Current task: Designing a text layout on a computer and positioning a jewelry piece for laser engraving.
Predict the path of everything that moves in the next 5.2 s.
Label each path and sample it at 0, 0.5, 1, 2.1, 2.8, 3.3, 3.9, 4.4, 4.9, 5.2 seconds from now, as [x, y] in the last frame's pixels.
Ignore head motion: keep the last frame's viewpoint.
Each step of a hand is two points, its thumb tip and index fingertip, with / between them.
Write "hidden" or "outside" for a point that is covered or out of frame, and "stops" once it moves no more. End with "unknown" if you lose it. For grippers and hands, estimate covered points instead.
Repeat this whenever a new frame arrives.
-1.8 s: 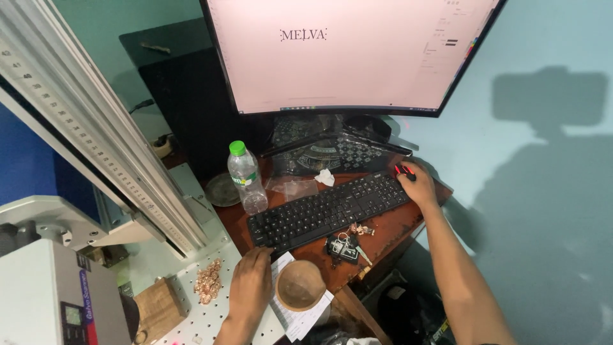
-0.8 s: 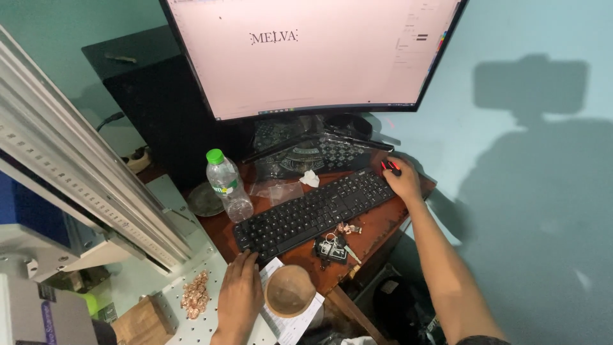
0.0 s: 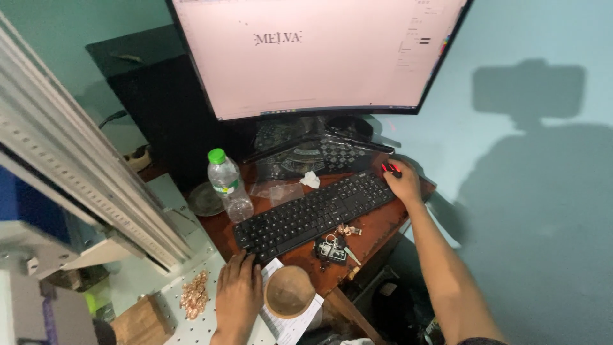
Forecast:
left hand: [258, 269]/[252, 255] [257, 269]/[251, 256] [256, 269]/[251, 258] [262, 276]/[263, 260] outside outside outside outside outside outside
right hand: [387, 171]/[388, 160] [387, 171]/[388, 160] [388, 171]/[387, 161] [386, 169]/[394, 158] [389, 170]/[398, 157] stops

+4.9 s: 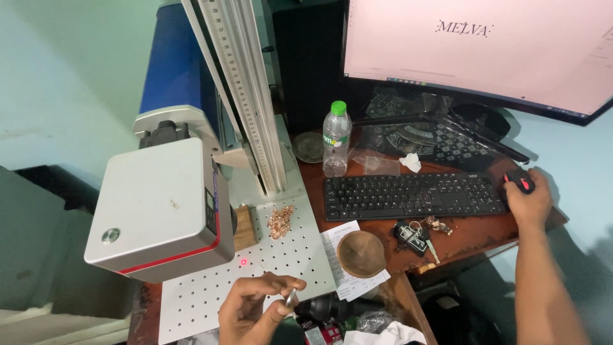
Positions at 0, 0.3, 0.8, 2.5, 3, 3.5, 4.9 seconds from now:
small silver ring: [290, 298] [290, 288] [288, 284] hidden hidden hidden hidden
left hand: [288, 302]/[277, 294] [285, 297]/[298, 297] [283, 298]/[294, 295] unknown

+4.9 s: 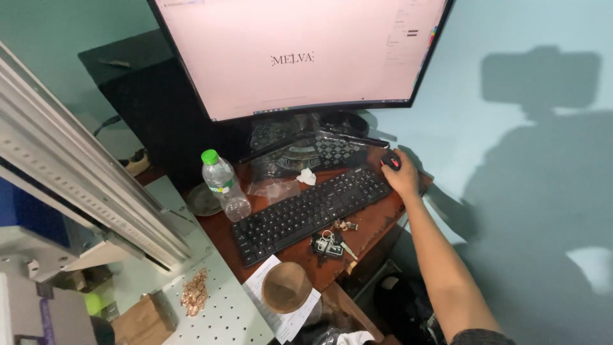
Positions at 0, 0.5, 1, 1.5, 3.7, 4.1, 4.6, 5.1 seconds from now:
right hand: [384, 165]/[396, 149] [385, 166]/[398, 149] [385, 163]/[397, 148] [385, 165]/[395, 150] [378, 157]/[383, 155] [381, 168]/[392, 152] stops

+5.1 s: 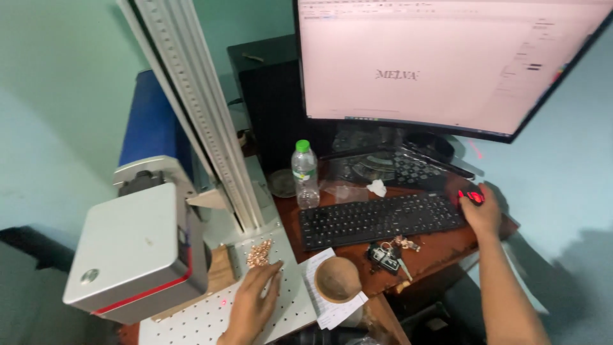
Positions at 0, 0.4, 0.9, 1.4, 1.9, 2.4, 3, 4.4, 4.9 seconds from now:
left hand: [278, 279]/[281, 263] [321, 231]/[310, 215] [324, 227]/[311, 213] [323, 231]/[313, 217] [323, 234]/[314, 220] stops

